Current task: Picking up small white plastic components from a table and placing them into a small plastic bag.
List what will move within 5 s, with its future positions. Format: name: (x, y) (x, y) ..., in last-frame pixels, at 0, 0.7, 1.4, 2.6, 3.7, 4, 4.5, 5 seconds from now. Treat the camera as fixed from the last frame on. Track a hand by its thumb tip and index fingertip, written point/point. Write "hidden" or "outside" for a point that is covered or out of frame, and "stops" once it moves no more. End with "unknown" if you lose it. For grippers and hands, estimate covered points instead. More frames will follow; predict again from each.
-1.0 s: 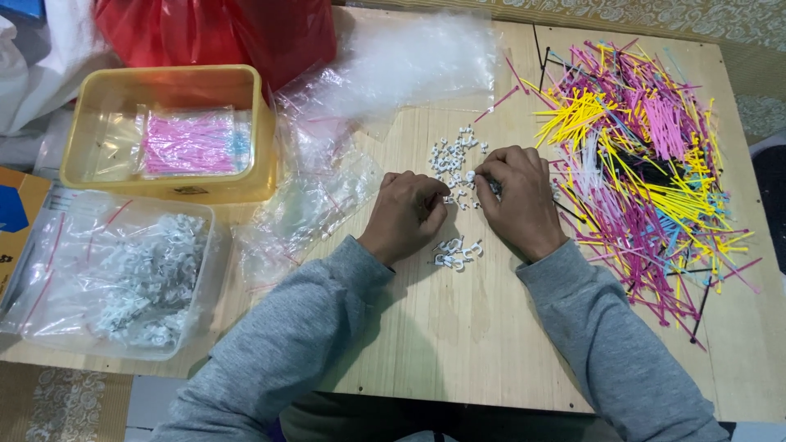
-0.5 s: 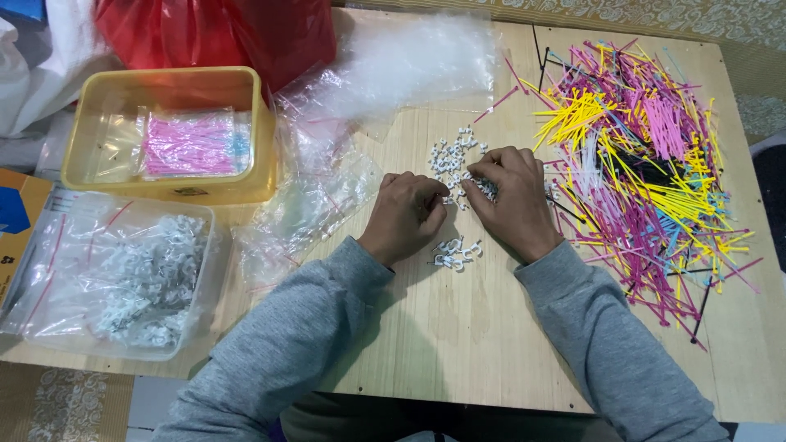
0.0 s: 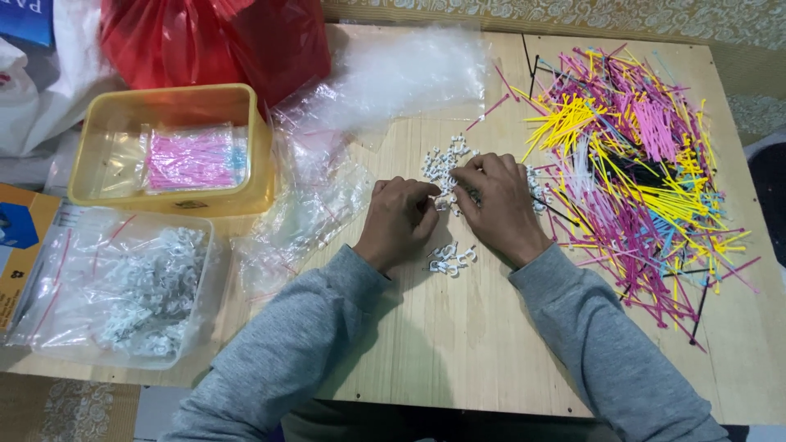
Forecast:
small white plastic clip: hidden (445, 185) (444, 187) (446, 190) (452, 237) (448, 243) hidden hidden
left hand: (432, 204)/(439, 194) (429, 197)/(445, 182) (430, 198)/(444, 187) (431, 203)/(441, 194) (443, 237)/(449, 234) (443, 244)/(450, 238) (417, 195)/(422, 185) (417, 195)/(420, 186)
right hand: (457, 186)/(451, 178) (452, 188)/(454, 180) (451, 191)/(450, 184) (460, 189)/(453, 187) (463, 242)/(457, 232) (455, 256)/(450, 251) (470, 196)/(470, 184) (459, 150)/(455, 146)

